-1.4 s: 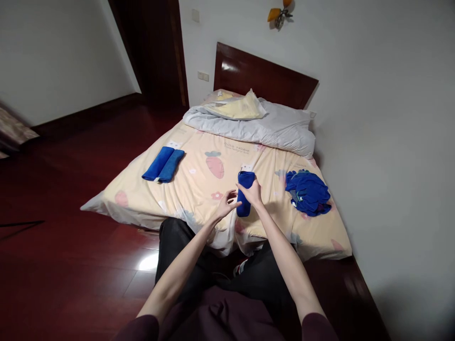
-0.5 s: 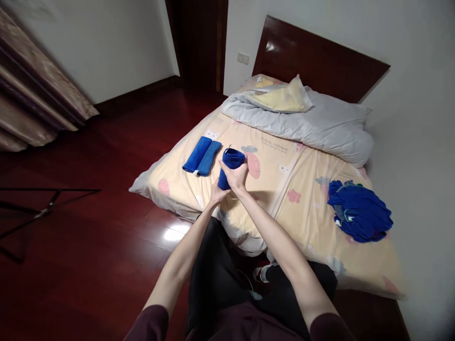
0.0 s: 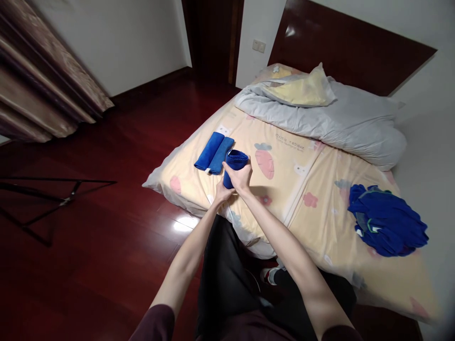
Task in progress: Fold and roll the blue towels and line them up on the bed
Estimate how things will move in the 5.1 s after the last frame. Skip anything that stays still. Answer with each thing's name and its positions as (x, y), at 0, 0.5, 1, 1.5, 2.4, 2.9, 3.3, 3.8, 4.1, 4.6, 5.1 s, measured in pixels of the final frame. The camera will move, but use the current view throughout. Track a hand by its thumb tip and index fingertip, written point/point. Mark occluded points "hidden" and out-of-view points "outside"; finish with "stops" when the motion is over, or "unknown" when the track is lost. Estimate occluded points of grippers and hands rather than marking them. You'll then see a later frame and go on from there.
rolled blue towel: (234, 168) (235, 166) (236, 167) (240, 160) (253, 164) (250, 163) (253, 169) stops
blue towel with white tag: (390, 220) (390, 220) (390, 220) (390, 220) (390, 220) (385, 214) (389, 223) (356, 255) (346, 269) (289, 255) (293, 237)
left hand: (237, 187)/(231, 176) (237, 187)/(231, 177) (238, 187)/(230, 175) (236, 188)/(219, 171) (246, 167)/(243, 161) (244, 167)/(240, 161) (314, 225)/(320, 214) (310, 277)/(331, 278) (320, 285)/(331, 282) (272, 223)/(271, 217) (229, 159)/(233, 155)
right hand: (223, 161)/(237, 157) (225, 162)/(238, 159) (223, 163)/(239, 156) (225, 175)/(255, 155) (387, 234)/(389, 228) (375, 215)/(375, 211) (350, 228)/(342, 222) (325, 275)/(320, 272) (326, 280)/(319, 273) (343, 301)/(336, 295) (401, 297)/(388, 288)

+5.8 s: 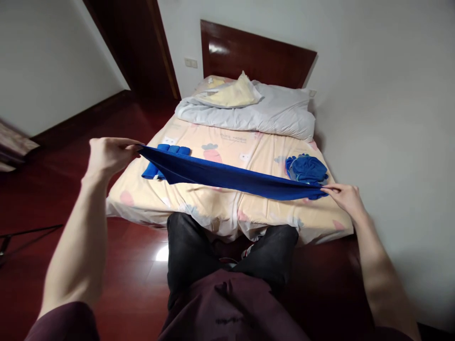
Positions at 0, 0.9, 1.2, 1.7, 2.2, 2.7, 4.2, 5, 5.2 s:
blue towel with white tag: (231, 178) (240, 165) (238, 162) (235, 188) stops
left hand: (137, 146)/(142, 146) (162, 131)/(164, 131) (162, 151)/(163, 150) (179, 200)/(183, 199) (179, 206)/(182, 207) (221, 188)/(223, 181) (196, 189)/(193, 182) (211, 178)/(209, 171) (202, 175)/(199, 168)
right hand: (320, 187)/(323, 188) (319, 161)/(320, 163) (308, 180)/(307, 178) (287, 210)/(284, 211) (291, 220)/(285, 219) (234, 191)/(230, 183) (277, 201)/(278, 194) stops

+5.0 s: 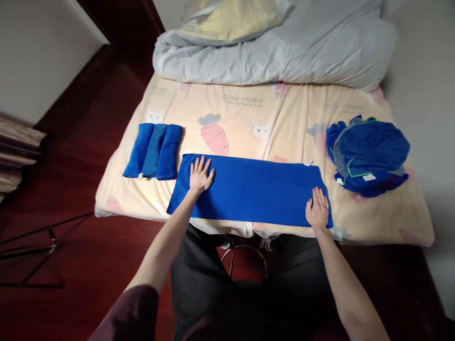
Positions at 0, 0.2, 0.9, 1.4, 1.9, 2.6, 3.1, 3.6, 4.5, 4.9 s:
blue towel with white tag: (250, 189) (250, 189) (250, 189) (250, 189) (250, 189) (250, 189) (250, 189) (250, 189) (247, 189) (261, 202)
left hand: (215, 170)/(211, 159) (203, 165)/(198, 155) (195, 165)/(190, 156) (194, 165)/(188, 156) (192, 178)/(186, 168) (182, 204)/(177, 191) (253, 235)/(251, 226) (254, 227)/(252, 220) (253, 219)/(251, 220) (226, 225)/(229, 229)
right hand: (311, 201)/(314, 189) (312, 200)/(314, 189) (256, 180)/(256, 167) (298, 175)/(300, 165) (312, 184)/(316, 174) (326, 211)/(324, 196) (300, 180)/(294, 175) (254, 163)/(251, 158) (254, 153)/(251, 151) (286, 123)/(287, 125)

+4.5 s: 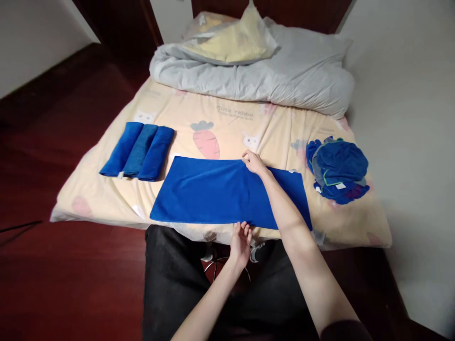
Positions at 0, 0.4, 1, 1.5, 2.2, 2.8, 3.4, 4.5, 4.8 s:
blue towel with white tag: (236, 192) (252, 200) (289, 206) (289, 283) (249, 261) (239, 159) (234, 193) (233, 200) (233, 201)
left hand: (241, 222)/(239, 224) (217, 221)/(219, 226) (170, 88)/(180, 111) (156, 149)/(171, 154) (186, 149)/(180, 153) (179, 156)/(179, 153) (202, 213)/(196, 205) (197, 230)/(193, 224) (200, 221)/(194, 216)
right hand: (244, 159)/(241, 157) (274, 132)/(275, 135) (379, 156)/(363, 138) (388, 210)/(366, 189) (333, 196)/(332, 183) (294, 178)/(297, 174) (262, 219)/(265, 217) (265, 233)/(272, 231) (263, 223)/(269, 222)

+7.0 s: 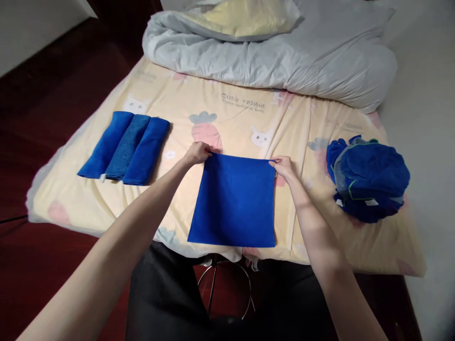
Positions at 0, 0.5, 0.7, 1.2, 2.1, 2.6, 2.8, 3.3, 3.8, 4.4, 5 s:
left hand: (210, 155)/(211, 153) (227, 166)/(226, 154) (228, 165)/(224, 153) (227, 194)/(225, 179) (208, 218)/(204, 200) (209, 217)/(205, 199) (201, 231)/(199, 212) (190, 243)/(190, 229) (191, 239)/(192, 221) (197, 238)/(206, 231) (193, 226)/(197, 219)
right hand: (266, 161)/(269, 160) (250, 170)/(252, 159) (253, 169)/(257, 158) (246, 194)/(250, 179) (261, 222)/(267, 204) (260, 221)/(266, 204) (264, 232)/(270, 216) (274, 246)/(275, 232) (272, 244)/(273, 229) (272, 242)/(269, 229) (272, 240)/(266, 234)

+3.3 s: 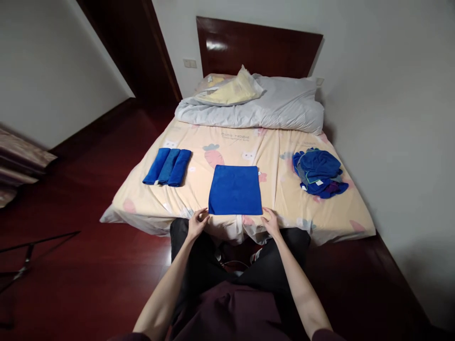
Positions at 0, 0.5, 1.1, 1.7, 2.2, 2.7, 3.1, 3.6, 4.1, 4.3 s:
left hand: (208, 216)/(207, 210) (208, 215)/(208, 205) (212, 215)/(217, 212) (210, 204)/(211, 202) (209, 204)/(207, 205) (207, 205)/(206, 207) (207, 205)/(206, 207) (208, 204)/(207, 207) (207, 205)/(206, 203) (217, 212)/(220, 210)
right hand: (262, 217)/(262, 209) (260, 216)/(261, 207) (261, 216)/(258, 208) (260, 212)/(255, 208) (258, 208)/(259, 211) (260, 206)/(260, 208) (260, 206)/(260, 208) (259, 205)/(259, 208) (262, 205)/(263, 206) (255, 211)/(252, 207)

